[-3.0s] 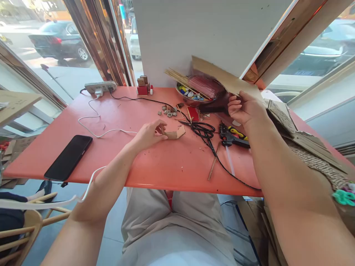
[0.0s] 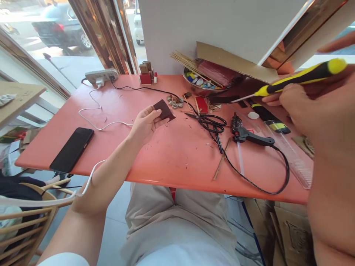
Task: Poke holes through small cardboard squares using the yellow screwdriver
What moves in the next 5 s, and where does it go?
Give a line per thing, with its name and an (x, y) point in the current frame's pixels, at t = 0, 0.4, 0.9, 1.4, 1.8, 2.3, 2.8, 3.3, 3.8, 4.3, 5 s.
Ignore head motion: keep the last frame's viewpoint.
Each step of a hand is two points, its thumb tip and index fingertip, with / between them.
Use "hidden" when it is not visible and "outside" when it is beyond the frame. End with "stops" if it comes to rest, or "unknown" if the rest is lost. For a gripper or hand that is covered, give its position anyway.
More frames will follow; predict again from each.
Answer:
small folded cardboard strip: (163, 112) (163, 111) (167, 112) (167, 110) (165, 110) (162, 106) (160, 105) (160, 102) (161, 102) (177, 109) (174, 109)
yellow and black screwdriver: (277, 86) (192, 120) (190, 132) (189, 132) (188, 132) (185, 131) (184, 127) (186, 127) (187, 127) (187, 122) (182, 119)
left hand: (162, 110)/(159, 108) (164, 112)/(165, 109) (174, 112)/(170, 114) (174, 115)/(172, 113) (171, 113)/(167, 116) (166, 110)/(166, 110) (165, 108)/(165, 107) (163, 106)/(164, 103) (165, 105)/(165, 103) (179, 115)/(185, 108) (176, 114)/(182, 108)
right hand: (273, 82)/(292, 54) (191, 128)/(197, 123) (185, 134)/(175, 131) (184, 134)/(173, 130) (182, 132)/(172, 132) (180, 134)/(173, 126) (180, 128)/(169, 128) (178, 122)/(167, 129) (178, 121)/(167, 129) (177, 116)/(179, 125) (175, 122)/(172, 124)

